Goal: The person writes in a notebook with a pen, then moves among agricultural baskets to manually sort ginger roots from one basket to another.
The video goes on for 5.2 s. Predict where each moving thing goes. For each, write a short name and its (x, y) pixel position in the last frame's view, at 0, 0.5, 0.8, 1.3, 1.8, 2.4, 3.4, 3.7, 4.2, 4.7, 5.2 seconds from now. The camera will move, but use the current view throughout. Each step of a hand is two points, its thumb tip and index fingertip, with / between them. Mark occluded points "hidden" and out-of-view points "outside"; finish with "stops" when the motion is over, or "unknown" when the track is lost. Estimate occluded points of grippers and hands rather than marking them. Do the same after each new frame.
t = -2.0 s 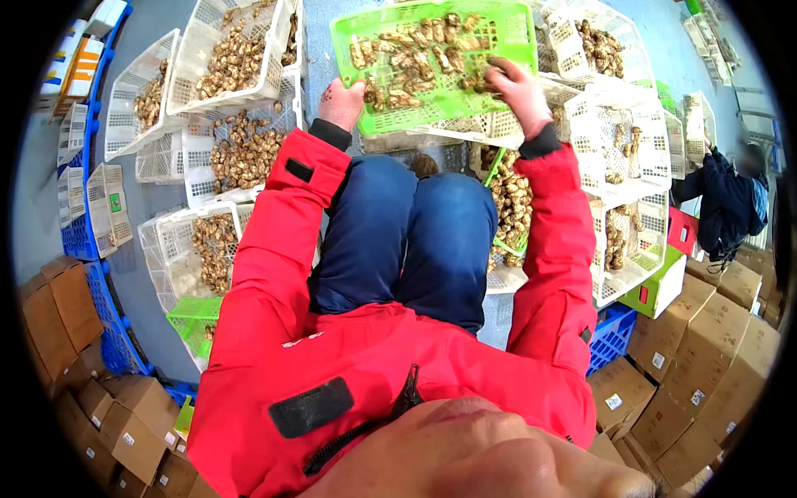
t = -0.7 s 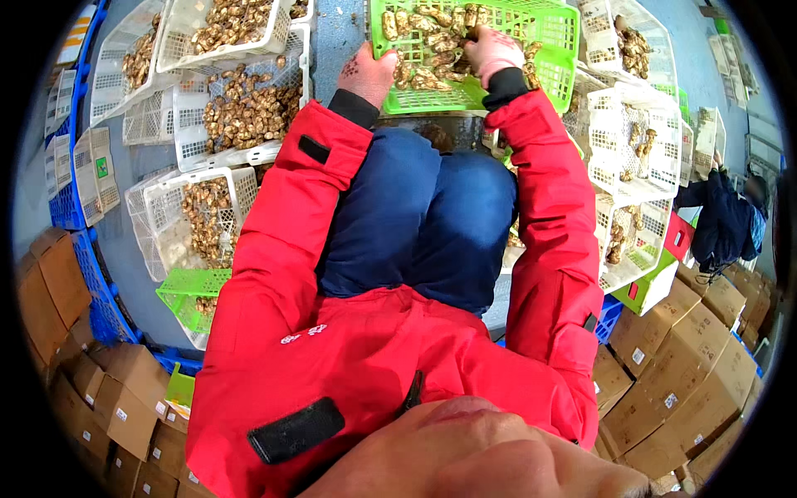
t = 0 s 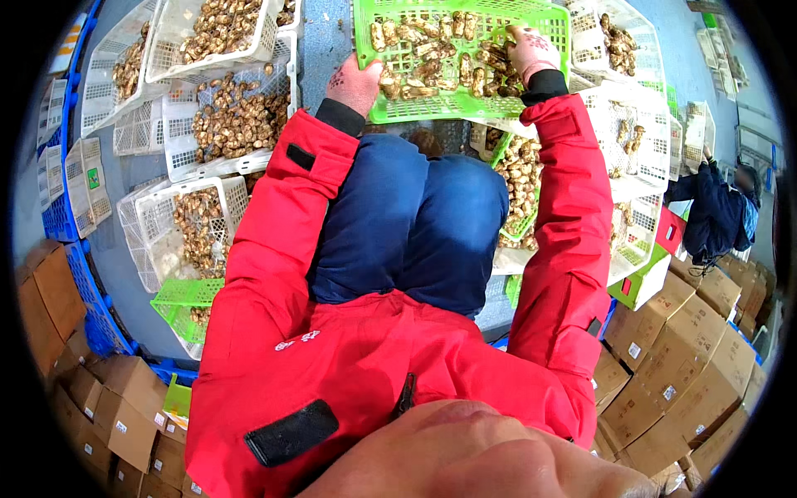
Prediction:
green perforated plastic basket: (458, 60) (477, 50) (459, 54) (460, 60) (456, 64) (444, 56) (449, 48) (441, 30) (163, 31) outside outside
handful of ginger roots: hidden hidden (515, 41) (505, 46) (495, 50) (520, 67) (542, 76) (573, 90) (564, 106) (569, 110) (617, 205)
left hand: (376, 62)/(374, 59) (391, 62)/(378, 63) (376, 61)/(366, 62) (379, 61)/(368, 56) (374, 72)/(371, 69) (369, 72)/(369, 73) (377, 64)/(371, 67) (346, 57)/(340, 61) (129, 15)/(119, 15) outside (189, 28)/(188, 12)
right hand: (506, 40)/(507, 29) (509, 57)/(510, 44) (545, 30)/(524, 11) (481, 53)/(490, 30) (517, 48)/(504, 32) (535, 57)/(526, 38) (559, 65)/(550, 52) (596, 86)/(583, 70) (585, 98)/(575, 78) (587, 103)/(578, 92) (631, 208)/(628, 194)

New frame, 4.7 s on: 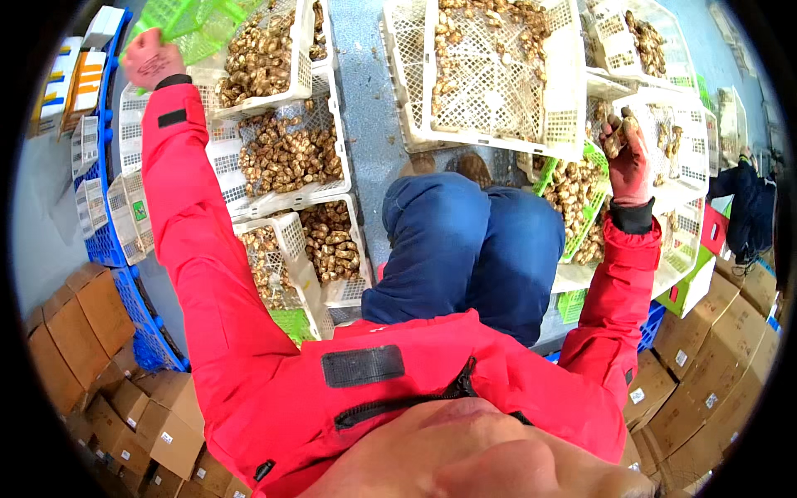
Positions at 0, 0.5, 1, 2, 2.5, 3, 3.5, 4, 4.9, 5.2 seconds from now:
green perforated plastic basket: (197, 20) outside (615, 282) (528, 335) stops
large white perforated basket: (501, 68) (501, 68) (501, 68) (501, 68) (501, 68) (515, 67) (494, 96) (487, 79) stops
handful of ginger roots: (615, 137) (663, 229) hidden hidden hidden hidden hidden hidden hidden hidden
brown ginger root: hidden hidden hidden hidden hidden hidden (531, 69) (450, 93) (445, 91) (436, 96)
left hand: (159, 43)/(161, 34) (227, 71)/(222, 55) (624, 218)/(627, 196) (574, 139)/(586, 141) (561, 318)/(578, 296) (425, 128)/(429, 121) (417, 139)/(410, 127) (442, 99)/(453, 101) (441, 93)/(447, 88) (423, 79)/(449, 92)
right hand: (632, 129)/(623, 117) (676, 232)/(673, 218) (662, 312)/(675, 306) (532, 320)/(532, 317) unknown

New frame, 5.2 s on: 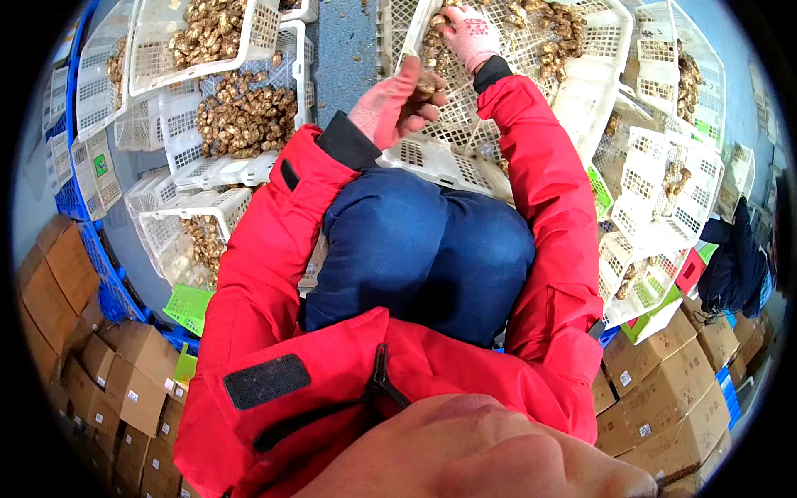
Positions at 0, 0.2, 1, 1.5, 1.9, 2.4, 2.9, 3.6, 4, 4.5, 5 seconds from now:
brown ginger root: (423, 87) (411, 78) (394, 91) (282, 370) (260, 380) (219, 332) (235, 419) (637, 301) (599, 276) hidden hidden
small ginger root: (438, 22) (429, 24) (460, 65) (194, 339) hidden hidden hidden hidden hidden hidden hidden
left hand: (411, 64)/(442, 83) (402, 63)/(433, 73) (386, 106)/(399, 83) (294, 387)/(280, 355) (260, 392)/(266, 371) (215, 349)/(216, 317) (237, 357)/(253, 335) (443, 256)/(505, 236) (462, 151)/(494, 143) (496, 315)/(512, 243) (207, 339)/(203, 341)
right hand: (444, 26)/(446, 14) (440, 33)/(441, 18) (482, 54)/(464, 35) (211, 311)/(197, 285) (220, 329)/(216, 312) (229, 331)/(203, 316) (279, 469)/(186, 378) (633, 308)/(647, 288) (597, 292)/(607, 259) (567, 318)/(593, 265) (650, 139)/(644, 121)

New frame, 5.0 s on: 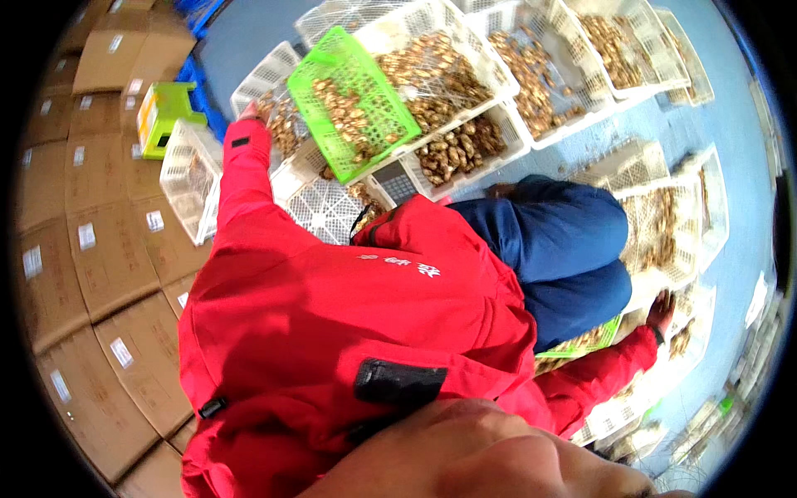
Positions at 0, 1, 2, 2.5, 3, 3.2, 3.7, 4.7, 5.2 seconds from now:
bunch of pale ginger roots: hidden hidden (625, 181) (611, 158) (609, 160) (631, 193) (624, 212) (621, 201) (619, 209)
left hand: (260, 107)/(252, 105) (353, 34)/(377, 29) (630, 173)/(629, 178) (617, 156)/(619, 157) (619, 166)/(617, 159) (638, 193)/(638, 194) (630, 203)/(632, 209) (630, 194)/(629, 200) (631, 207)/(630, 209)
right hand: (671, 297)/(672, 288) (651, 346)/(653, 336) (622, 195)/(623, 190) (608, 210)/(610, 216) (596, 202)/(594, 201) (621, 249)/(625, 248) (639, 226)/(638, 232) (650, 204)/(657, 205) (651, 197)/(655, 194)

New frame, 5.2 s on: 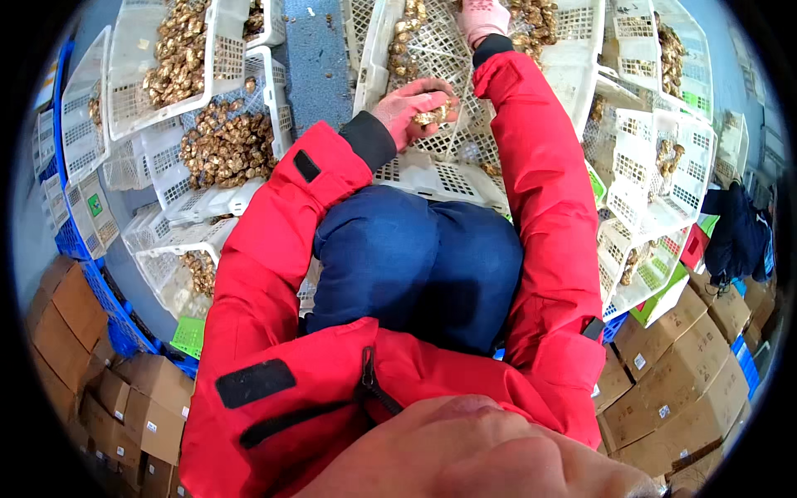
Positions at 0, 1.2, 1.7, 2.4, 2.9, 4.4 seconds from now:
bunch of pale ginger roots: (432, 113) (329, 148) (313, 166) (164, 336) (216, 381) hidden
left hand: (440, 92)/(446, 86) (317, 122)/(330, 105) (299, 141)/(310, 128) (180, 346)/(159, 328) (213, 394)/(210, 383) (202, 364)/(197, 364)
right hand: (469, 6)/outside (455, 28)/(457, 13) (434, 24)/(436, 7) (155, 386)/(143, 344) (206, 445)/(190, 433) (542, 93)/(477, 45)

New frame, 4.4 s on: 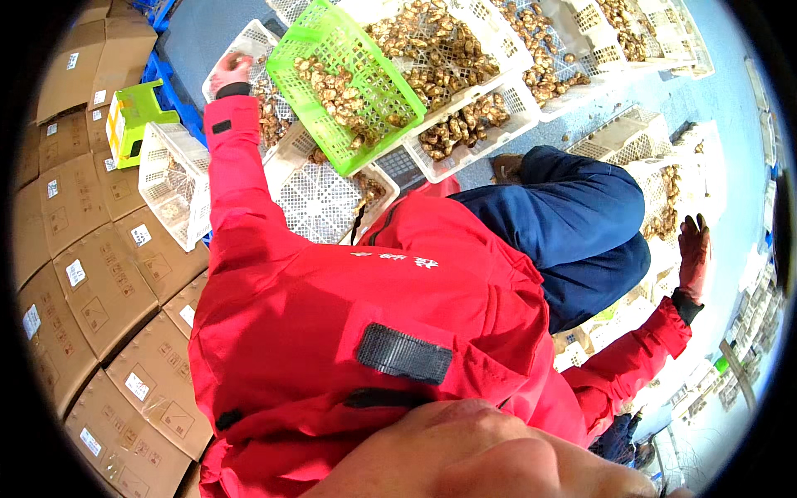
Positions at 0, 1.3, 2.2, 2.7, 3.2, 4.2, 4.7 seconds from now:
large white perforated basket: (666, 199) (666, 199) (666, 199) (666, 199) (666, 199) (666, 199) (684, 249)
left hand: (249, 58)/(237, 53) (441, 49)/(435, 33) (565, 49)/(566, 48) (608, 59)/(631, 74) (605, 54)/(632, 69) (415, 6)/outside (417, 32)/(418, 29)
right hand: (707, 231)/(697, 214) (641, 309)/(636, 300) (693, 202)/(688, 179) (655, 128)/(645, 103) (648, 123)/(631, 101) (653, 296)/(650, 289) (646, 257)/(642, 254)

